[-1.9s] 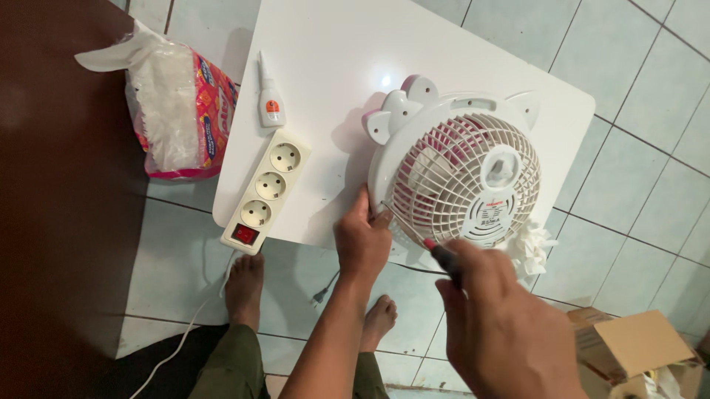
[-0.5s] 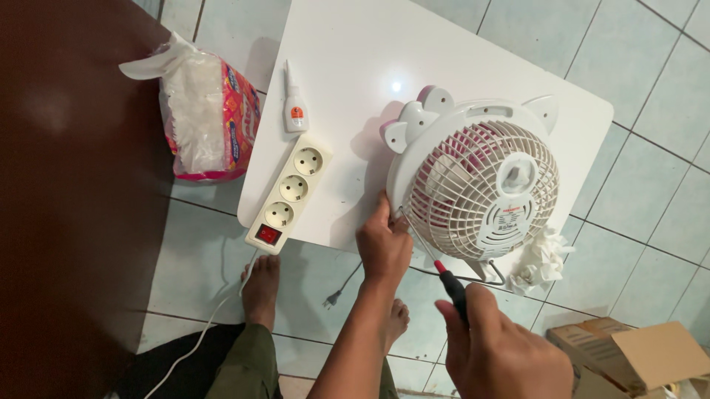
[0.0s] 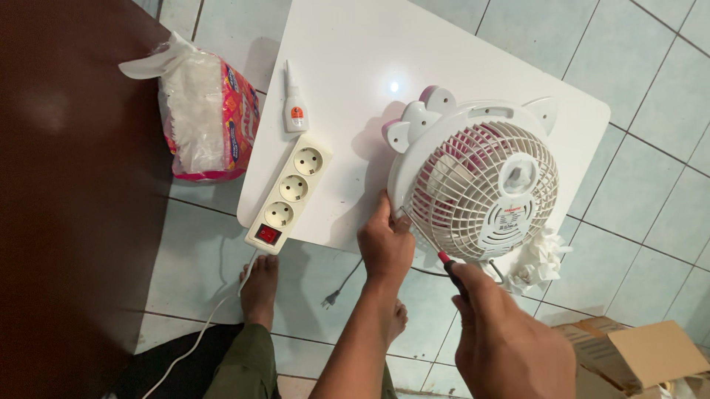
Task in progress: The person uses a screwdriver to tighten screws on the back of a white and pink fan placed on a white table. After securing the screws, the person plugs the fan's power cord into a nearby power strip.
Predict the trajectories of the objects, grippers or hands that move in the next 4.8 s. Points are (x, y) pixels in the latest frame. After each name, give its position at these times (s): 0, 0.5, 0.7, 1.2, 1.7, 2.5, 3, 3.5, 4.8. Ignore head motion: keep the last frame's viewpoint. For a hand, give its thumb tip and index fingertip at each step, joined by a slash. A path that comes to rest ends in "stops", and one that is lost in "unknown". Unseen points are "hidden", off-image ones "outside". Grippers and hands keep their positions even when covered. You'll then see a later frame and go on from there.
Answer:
black and red screwdriver: (448, 264) (454, 267) (457, 262) (463, 261) (453, 261) (457, 254) (458, 259) (528, 301) (474, 279)
right hand: (458, 299)/(465, 269) (449, 287)/(479, 286) (461, 287)/(490, 283) (468, 286)/(493, 270) (452, 296)/(482, 252) (458, 277)/(478, 263) (461, 270)/(494, 313) (550, 326)/(558, 326) (477, 302)/(504, 296)

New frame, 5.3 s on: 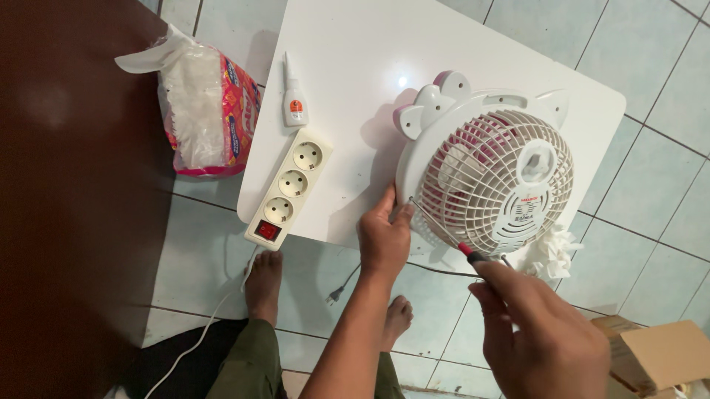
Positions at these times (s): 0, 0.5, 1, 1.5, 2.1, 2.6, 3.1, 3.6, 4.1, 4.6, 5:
white and pink fan: (485, 172) (485, 177) (482, 177) (482, 177) (486, 184) (561, 232) (562, 241) (498, 384) outside (577, 197) (553, 139)
black and red screwdriver: (472, 255) (451, 259) (452, 252) (543, 303) (702, 275) outside outside outside outside outside outside
grey power cord with plug: (345, 284) (345, 284) (345, 284) (345, 284) (345, 284) (345, 284) (345, 284) (471, 297) (644, 127) (320, 104) (363, 139)
left hand: (409, 206)/(397, 178) (406, 205)/(398, 176) (403, 207)/(397, 175) (407, 207)/(396, 178) (442, 208)/(429, 205) (267, 256)/(267, 246) (267, 255)/(268, 247) (446, 250)/(462, 261) outside (344, 49)/(392, 76) (359, 113)/(374, 118)
right hand: (478, 286)/(489, 262) (452, 286)/(466, 260) (448, 278)/(477, 266) (579, 310)/(574, 310) (647, 244)/(643, 250) (678, 210)/(687, 239) (624, 253)/(645, 257) (631, 326)/(645, 316) (621, 346)/(640, 331) (618, 263)/(652, 233) (600, 187)/(626, 144)

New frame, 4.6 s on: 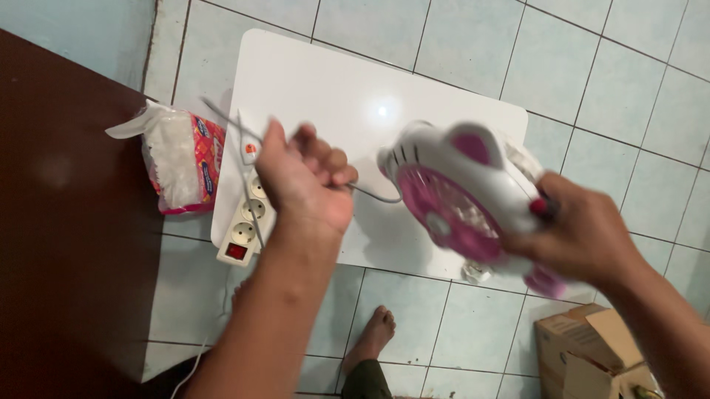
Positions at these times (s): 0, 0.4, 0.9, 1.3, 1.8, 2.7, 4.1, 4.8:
white and pink fan: (472, 202) (451, 160) stops
black and red screwdriver: (546, 208) (513, 148) (512, 159) (506, 160) (508, 161) (430, 231) (441, 235) (441, 235)
grey power cord with plug: (250, 166) (294, 181) (162, 123) (158, 220) (238, 259) (316, 258) (300, 231) (294, 223)
cream power strip with red switch: (248, 216) (248, 216) (248, 216) (248, 216) (248, 216) (248, 216) (274, 216) (285, 211)
left hand: (273, 126)/(306, 138) (300, 162)/(312, 164) (65, 129)/(94, 114) (264, 288)/(265, 279) (266, 284)/(264, 276) (319, 287)/(330, 269) (262, 273)/(254, 258) (270, 253)/(255, 237)
right hand: (503, 246)/(525, 221) (485, 192)/(499, 158) (486, 191)/(502, 157) (485, 195)/(503, 159) (486, 199)/(508, 164) (417, 234)/(420, 224) (292, 220)/(287, 238) (281, 207)/(277, 226)

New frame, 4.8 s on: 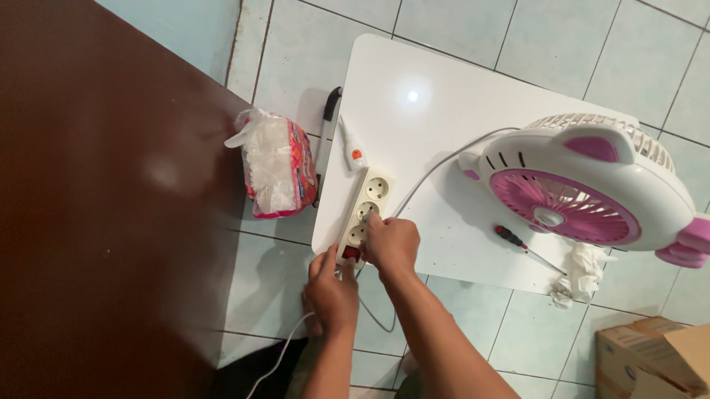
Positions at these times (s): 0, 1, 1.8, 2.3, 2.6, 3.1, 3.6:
white and pink fan: (582, 183) (582, 183) (582, 183) (575, 179) (581, 178) (599, 189) (599, 189)
grey power cord with plug: (379, 233) (381, 228) (366, 246) stops
left hand: (351, 261)/(336, 244) (351, 259)/(335, 244) (339, 269)/(329, 265) (424, 328)/(419, 319) (433, 320)/(429, 308) (477, 305)/(469, 282) (509, 280)/(510, 255)
right hand: (372, 218)/(366, 237) (379, 213)/(373, 229) outside/(703, 224) (622, 222)/(655, 167) (632, 227)/(655, 169) (601, 297)/(622, 269) (611, 307)/(633, 280)

